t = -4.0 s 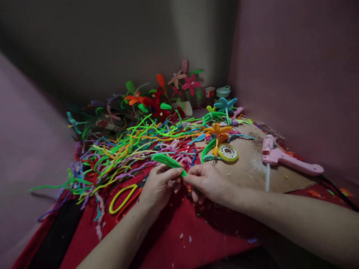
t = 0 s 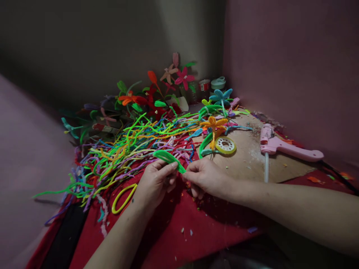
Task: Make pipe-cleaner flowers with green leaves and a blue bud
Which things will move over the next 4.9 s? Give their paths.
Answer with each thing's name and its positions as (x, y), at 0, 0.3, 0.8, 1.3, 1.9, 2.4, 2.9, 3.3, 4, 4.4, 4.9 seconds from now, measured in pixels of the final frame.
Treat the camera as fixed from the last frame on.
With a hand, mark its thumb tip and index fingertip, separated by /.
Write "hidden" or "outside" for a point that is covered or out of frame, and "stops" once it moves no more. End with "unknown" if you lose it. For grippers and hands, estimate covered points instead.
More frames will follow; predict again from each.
green pipe-cleaner leaf: (173, 160) (179, 165) (181, 170) (181, 171) (180, 172) (177, 169) (168, 154) (161, 147) (193, 143) (197, 146) (202, 150)
orange pipe-cleaner flower: (214, 126) (214, 126) (214, 126) (214, 126) (214, 126) (214, 126) (214, 126) (214, 126) (215, 123) (211, 125) (214, 113)
yellowish tape roll: (225, 145) (225, 145) (225, 145) (225, 145) (225, 145) (225, 145) (225, 145) (225, 145) (225, 145) (225, 145) (218, 141)
left hand: (180, 164)/(174, 170) (180, 165)/(178, 166) (178, 164)/(176, 168) (171, 161)/(168, 161) (166, 157)/(163, 162) (167, 157)/(165, 162) (184, 167)/(180, 175) (173, 159)/(175, 166) (193, 147)/(193, 146) (216, 150)/(213, 152) (216, 140)/(213, 144)
right hand: (183, 177)/(189, 185) (182, 177)/(183, 186) (181, 177)/(182, 186) (182, 181)/(182, 189) (182, 182)/(183, 191) (180, 178)/(181, 186) (183, 174)/(183, 183) (178, 205)/(186, 212) (223, 117)/(221, 124) (222, 125)/(220, 133) (219, 131)/(211, 132)

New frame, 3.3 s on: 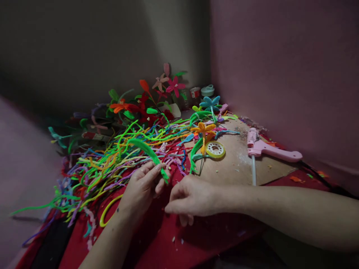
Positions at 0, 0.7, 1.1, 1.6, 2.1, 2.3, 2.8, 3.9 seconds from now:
green pipe-cleaner leaf: (152, 154) (184, 149) (187, 151) (191, 156) (197, 161) (197, 161) (188, 151) (200, 130)
orange pipe-cleaner flower: (204, 132) (204, 128) (202, 130) (204, 119) (213, 111) (216, 112) (214, 112) (206, 124)
yellowish tape roll: (215, 150) (215, 150) (215, 150) (208, 146) (216, 147) (217, 148) (217, 148) (211, 163)
left hand: (164, 165)/(166, 173) (183, 153)/(184, 152) (206, 155)/(204, 157) (205, 145)/(203, 149) (206, 145)/(206, 147) (207, 146)/(206, 148) (188, 159)/(185, 165) (198, 148)/(196, 152)
right hand: (168, 213)/(176, 220) (209, 124)/(208, 130) (210, 131)/(209, 138) (208, 136)/(201, 137) (206, 137)/(205, 138) (208, 138)/(207, 139) (208, 136)/(210, 137) (198, 155)/(198, 155)

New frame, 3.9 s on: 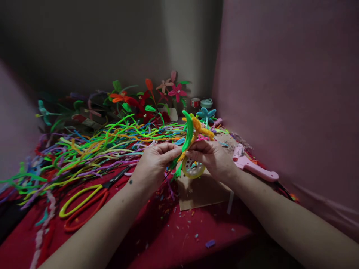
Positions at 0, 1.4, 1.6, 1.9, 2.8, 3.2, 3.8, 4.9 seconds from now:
green pipe-cleaner leaf: (190, 132) (187, 131) (184, 128) (188, 128) (187, 127) (190, 132) (192, 134) (223, 150)
orange pipe-cleaner flower: (197, 129) (199, 129) (196, 132) (199, 131) (198, 129) (202, 130) (202, 134) (210, 153)
left hand: (185, 149)/(182, 153) (182, 151)/(184, 154) (183, 151)/(185, 155) (185, 157)/(187, 152) (181, 152)/(181, 152) (186, 154)/(183, 155) (184, 155)/(182, 160) (185, 173)/(179, 179)

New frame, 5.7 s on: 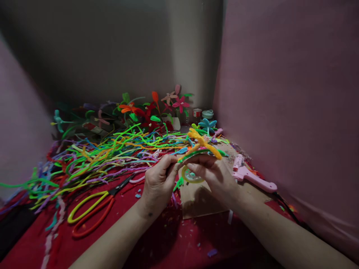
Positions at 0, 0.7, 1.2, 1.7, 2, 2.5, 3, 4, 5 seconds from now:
green pipe-cleaner leaf: (201, 151) (195, 152) (206, 151) (200, 145) (186, 140) (188, 142) (194, 151) (195, 151) (197, 149)
yellowish tape roll: (193, 173) (192, 179) (195, 181) (192, 184) (192, 183) (191, 181) (191, 183) (188, 179) (198, 182)
left hand: (178, 165)/(180, 166) (176, 165)/(178, 168) (185, 163)/(182, 171) (185, 167)/(182, 174) (186, 166)/(185, 177) (185, 168)/(187, 174) (190, 169)/(189, 176) (188, 166)/(186, 174) (189, 165)/(186, 174)

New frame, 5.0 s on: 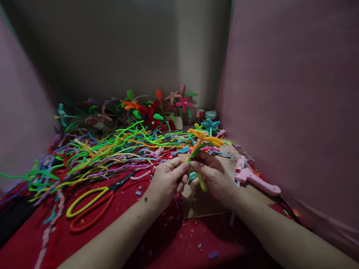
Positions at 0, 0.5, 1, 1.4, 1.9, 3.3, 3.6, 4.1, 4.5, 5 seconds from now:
green pipe-cleaner leaf: (201, 147) (211, 144) (211, 147) (209, 148) (201, 142) (193, 137) (194, 144) (196, 147) (192, 144) (198, 150)
yellowish tape roll: (201, 181) (208, 182) (207, 181) (205, 183) (206, 183) (209, 179) (208, 181) (205, 182) (205, 182) (206, 178)
left hand: (192, 163)/(188, 172) (191, 166)/(192, 173) (197, 168)/(196, 169) (192, 167)/(191, 175) (191, 166)/(187, 174) (193, 165)/(191, 175) (192, 167)/(195, 177) (186, 169)/(188, 172) (188, 164)/(187, 170) (192, 164)/(190, 170)
right hand: (191, 163)/(188, 162) (193, 165)/(189, 161) (193, 164)/(193, 163) (191, 166)/(190, 163) (191, 167)/(191, 163) (194, 167)/(192, 161) (194, 167)/(192, 163) (189, 166)/(189, 165) (189, 168)/(193, 166) (193, 163)/(196, 161)

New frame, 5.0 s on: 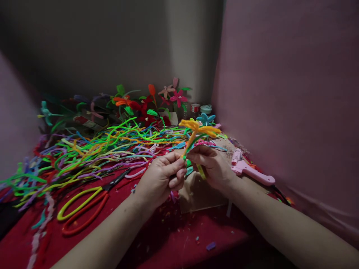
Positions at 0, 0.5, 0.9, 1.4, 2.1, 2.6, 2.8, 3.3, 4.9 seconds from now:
green pipe-cleaner leaf: (192, 144) (204, 140) (203, 140) (193, 130) (191, 137) (191, 137) (191, 136) (175, 129) (182, 133)
orange pipe-cleaner flower: (197, 131) (196, 130) (197, 129) (203, 131) (204, 134) (204, 134) (204, 134) (186, 121) (193, 130)
yellowish tape roll: (201, 172) (200, 173) (199, 174) (203, 176) (201, 175) (202, 175) (201, 174) (187, 164) (192, 167)
left hand: (187, 159)/(185, 165) (187, 158)/(189, 167) (186, 161)/(184, 172) (187, 162)/(185, 171) (189, 161)/(186, 173) (190, 162)/(184, 174) (189, 161)/(183, 175) (178, 152)/(175, 162) (161, 178)/(166, 170)
right hand: (188, 157)/(191, 156) (189, 157)/(185, 158) (186, 159)/(186, 157) (189, 163)/(187, 158) (188, 160)/(185, 155) (188, 159)/(183, 154) (188, 159)/(184, 155) (175, 149)/(170, 148) (181, 154)/(182, 157)

